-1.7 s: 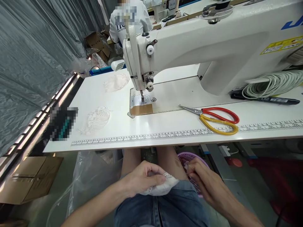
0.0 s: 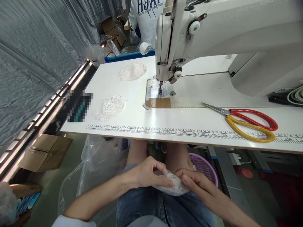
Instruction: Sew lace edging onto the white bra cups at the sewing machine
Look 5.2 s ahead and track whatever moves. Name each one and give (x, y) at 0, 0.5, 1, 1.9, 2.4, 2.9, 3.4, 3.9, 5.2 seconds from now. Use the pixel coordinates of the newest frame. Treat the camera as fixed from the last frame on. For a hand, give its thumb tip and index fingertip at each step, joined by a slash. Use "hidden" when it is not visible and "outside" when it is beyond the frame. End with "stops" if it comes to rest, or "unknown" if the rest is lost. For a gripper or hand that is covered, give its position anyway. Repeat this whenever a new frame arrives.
white lace bra cup: (173, 185) (170, 182) (171, 178) (162, 174) (160, 174) (147, 116) (153, 111) (153, 111) (155, 104)
left hand: (179, 187)/(172, 185) (174, 180)/(169, 181) (172, 175)/(167, 177) (158, 175)/(157, 172) (160, 174)/(158, 172) (157, 100)/(150, 100) (163, 99)/(159, 98) (162, 100)/(158, 99) unknown
right hand: (178, 175)/(179, 190) (172, 173)/(180, 186) (174, 167)/(177, 181) (163, 166)/(173, 177) (160, 165)/(168, 177) (165, 97)/(169, 105) (172, 96)/(163, 101) (178, 94)/(167, 96) (171, 99)/(163, 98)

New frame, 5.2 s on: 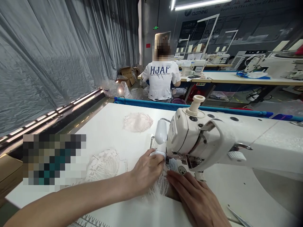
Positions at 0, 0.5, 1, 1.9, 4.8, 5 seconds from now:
white lace bra cup: (158, 185) (158, 185) (163, 180) (156, 201) (136, 124) (136, 124)
white lace bra cup: (102, 166) (102, 166) (102, 166) (102, 166) hidden outside
right hand: (181, 188)/(169, 177) (182, 188)/(168, 175) (181, 187)/(168, 175) (167, 192)/(166, 190) unknown

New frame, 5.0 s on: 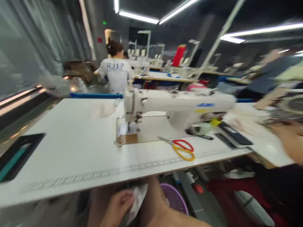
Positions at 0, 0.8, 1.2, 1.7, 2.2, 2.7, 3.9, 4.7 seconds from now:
white lace bra cup: (136, 202) (140, 222) (137, 226) (135, 217) outside outside outside outside
left hand: (146, 199)/(142, 199) (135, 216)/(139, 212) (131, 225)/(135, 217) (128, 221)/(136, 217) outside/(136, 226) outside outside outside
right hand: outside (142, 204)/(142, 210) (141, 204)/(144, 213) (137, 204)/(140, 210) (135, 224)/(135, 220) (133, 226)/outside outside outside

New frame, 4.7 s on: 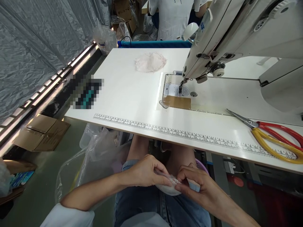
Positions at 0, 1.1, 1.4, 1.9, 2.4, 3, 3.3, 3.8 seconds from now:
left hand: (175, 185)/(172, 182) (171, 193)/(167, 186) (166, 191)/(167, 185) (161, 187)/(167, 183) (164, 194)/(170, 182) (169, 193)/(167, 189) (166, 191)/(166, 188) (173, 193)/(168, 187)
right hand: (174, 182)/(179, 188) (176, 180)/(179, 187) (176, 180)/(179, 187) (176, 181)/(179, 186) (175, 182)/(179, 188) (173, 184)/(176, 189) (173, 186)/(174, 188) (169, 184)/(173, 190)

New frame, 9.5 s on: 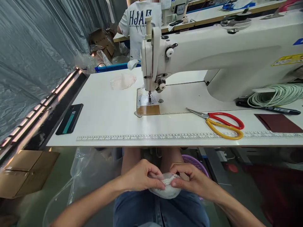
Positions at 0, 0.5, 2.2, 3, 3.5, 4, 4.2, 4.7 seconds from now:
white lace bra cup: (167, 185) (162, 183) (172, 179) (168, 180) (165, 181) (163, 180) (162, 179) (159, 182)
left hand: (169, 190)/(166, 187) (161, 188)/(162, 185) unknown
right hand: (169, 182)/(169, 184) (164, 179)/(169, 183) (176, 183)/(173, 177) unknown

